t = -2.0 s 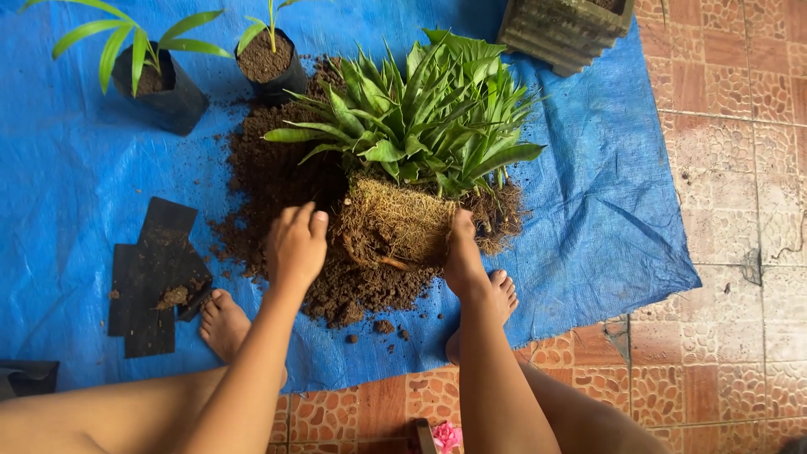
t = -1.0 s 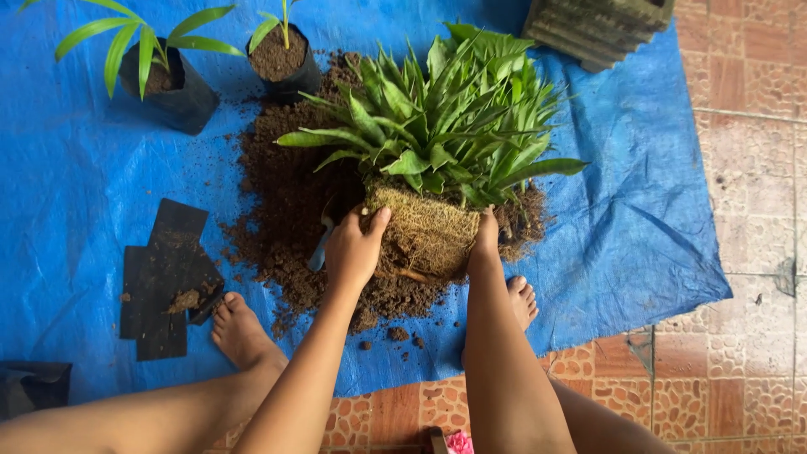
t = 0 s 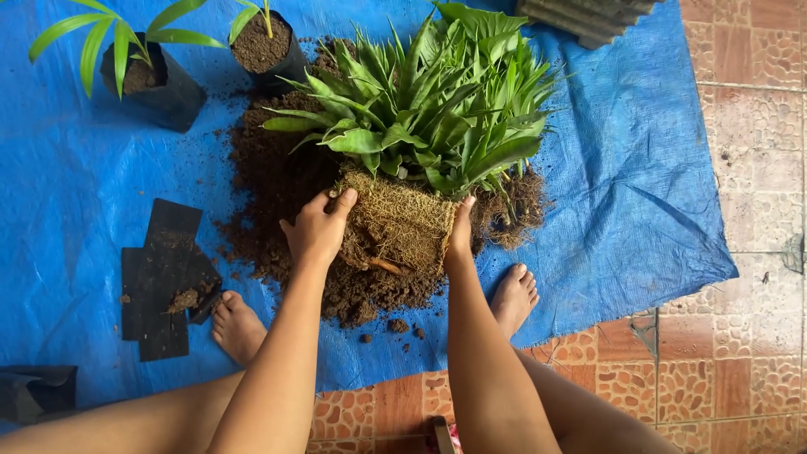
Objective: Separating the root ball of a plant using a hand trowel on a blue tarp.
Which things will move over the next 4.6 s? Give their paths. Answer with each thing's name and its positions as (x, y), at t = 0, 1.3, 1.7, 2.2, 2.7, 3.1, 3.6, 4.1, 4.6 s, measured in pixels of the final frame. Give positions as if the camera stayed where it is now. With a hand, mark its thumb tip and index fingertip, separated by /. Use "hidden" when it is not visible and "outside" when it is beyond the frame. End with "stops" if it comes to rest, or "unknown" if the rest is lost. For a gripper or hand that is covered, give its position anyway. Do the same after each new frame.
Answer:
leafy green plant with root ball: (403, 166) (416, 151) (412, 149) (408, 154) (410, 156) (407, 153) (413, 149) (409, 158) (420, 152)
hand trowel with light blue handle: hidden (320, 200) (312, 191) (296, 243) (326, 249) (328, 244) (326, 236) (343, 253) (348, 275)
left hand: (356, 189)/(338, 197) (320, 208)/(306, 209) (315, 220)/(306, 216) (232, 301)/(257, 261) (280, 296)/(293, 265) (291, 288)/(299, 265) (291, 276)/(297, 256) (307, 292)/(310, 267) (347, 332)/(334, 306)
right hand: (476, 193)/(464, 199) (433, 183)/(477, 185) (404, 204)/(481, 178) (403, 204)/(480, 174) (403, 205)/(480, 173) (401, 203)/(477, 174) (405, 198)/(482, 179) (405, 201)/(480, 175) (414, 207)/(486, 180)

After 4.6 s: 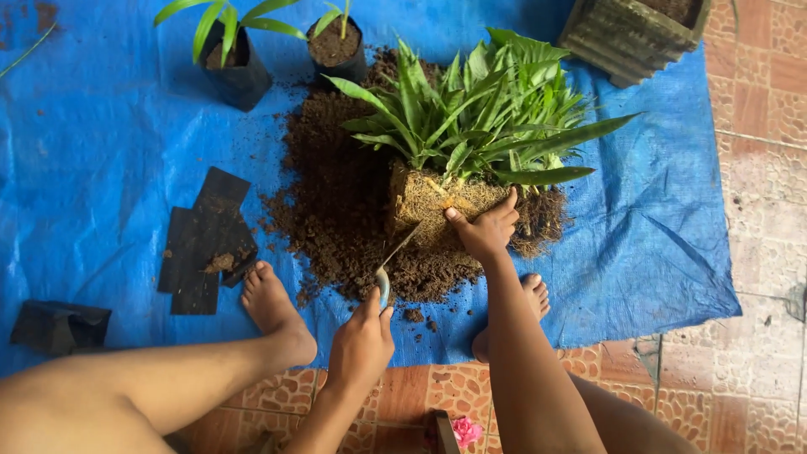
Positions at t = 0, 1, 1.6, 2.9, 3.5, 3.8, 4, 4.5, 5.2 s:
hand trowel with light blue handle: (390, 260) (391, 236) (387, 243) (381, 237) (384, 237) (389, 242) (385, 239) (375, 243) (386, 240)
left hand: (384, 312)/(374, 287) (390, 282)/(379, 273) (387, 284)/(375, 271) (378, 282)/(364, 269) (378, 283)/(367, 268) (383, 286)/(373, 270) (382, 288)/(370, 274) (374, 287)/(363, 273) (380, 285)/(368, 272)

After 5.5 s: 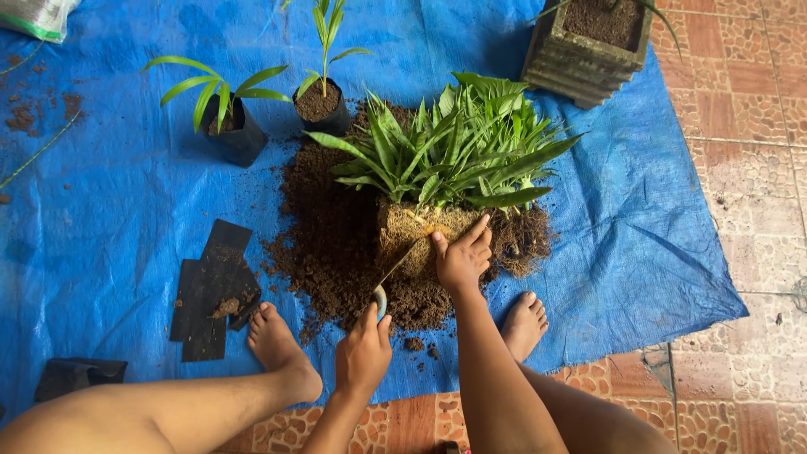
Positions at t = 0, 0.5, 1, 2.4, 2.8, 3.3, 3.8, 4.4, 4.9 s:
hand trowel with light blue handle: (388, 275) (392, 279) (395, 289) (378, 272) (377, 275) (382, 276) (401, 289) (397, 281) (384, 272)

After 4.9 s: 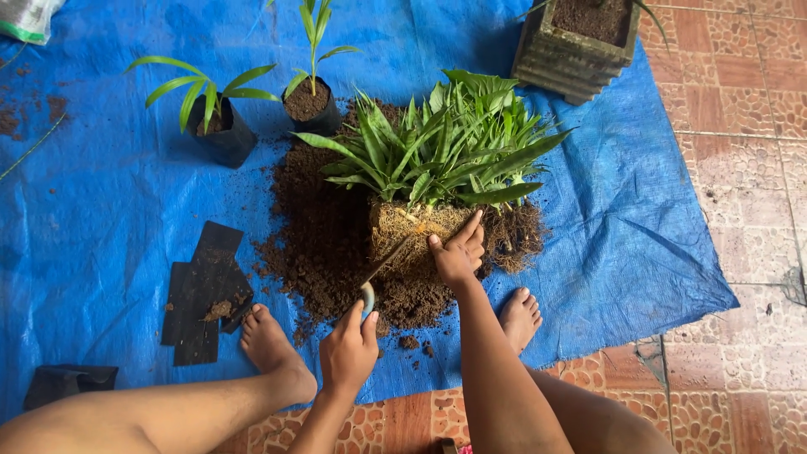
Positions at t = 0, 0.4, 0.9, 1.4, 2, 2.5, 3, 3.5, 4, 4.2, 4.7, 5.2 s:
hand trowel with light blue handle: (377, 271) (370, 275) (364, 272) (327, 271) (338, 265) (339, 250) (371, 276) (385, 278) (387, 277) (387, 278) (382, 278) (397, 281)
left hand: (370, 314)/(359, 301) (364, 318)/(353, 305) (360, 318)/(349, 306) (344, 312)/(352, 303) (357, 298)/(368, 301) (343, 283)/(352, 286) (374, 315)/(367, 302) (384, 323)/(374, 311) (383, 321)/(375, 309) (383, 320)/(376, 311) (377, 319)/(371, 305) (387, 322)/(382, 306)
right hand: (433, 234)/(480, 211) (434, 234)/(480, 212) (434, 234)/(481, 212) (434, 232)/(481, 210) (435, 232)/(485, 209) (434, 232)/(485, 209) (436, 233)/(484, 210) (435, 233)/(481, 211) (436, 234)/(482, 211) (436, 235)/(482, 212) (448, 232)/(480, 211) (443, 233)/(462, 224)

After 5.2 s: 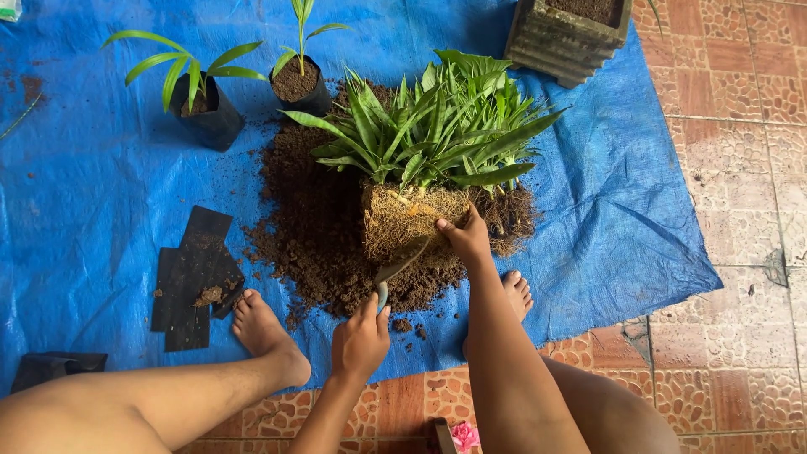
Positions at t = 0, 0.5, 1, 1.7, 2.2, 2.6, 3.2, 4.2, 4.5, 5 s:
hand trowel with light blue handle: (392, 270) (397, 270) (401, 274) (382, 255) (372, 255) (387, 262) (388, 266) (392, 275) stops
left hand: (383, 311)/(377, 295) (391, 313)/(383, 299) (399, 315)/(395, 311) (384, 298)/(373, 290) (376, 297)/(364, 288) (387, 296)/(374, 285) (387, 304)/(377, 294) (385, 311)/(379, 298) (379, 311)/(373, 298) (377, 315)/(370, 299)

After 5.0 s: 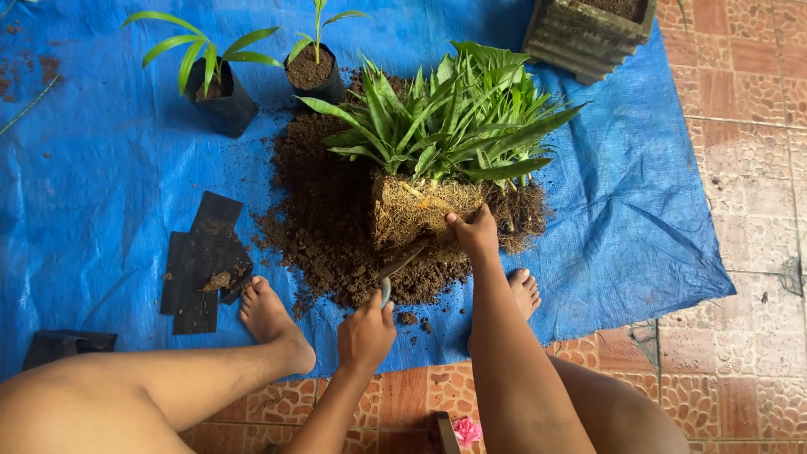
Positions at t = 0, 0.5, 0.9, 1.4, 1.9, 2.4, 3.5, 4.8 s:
right hand: (448, 213)/(467, 215) (449, 215)/(467, 219) (449, 214)/(468, 218) (449, 216)/(471, 213) (447, 216)/(479, 204) (448, 218)/(464, 220) (449, 216)/(470, 212) (450, 217)/(471, 211)

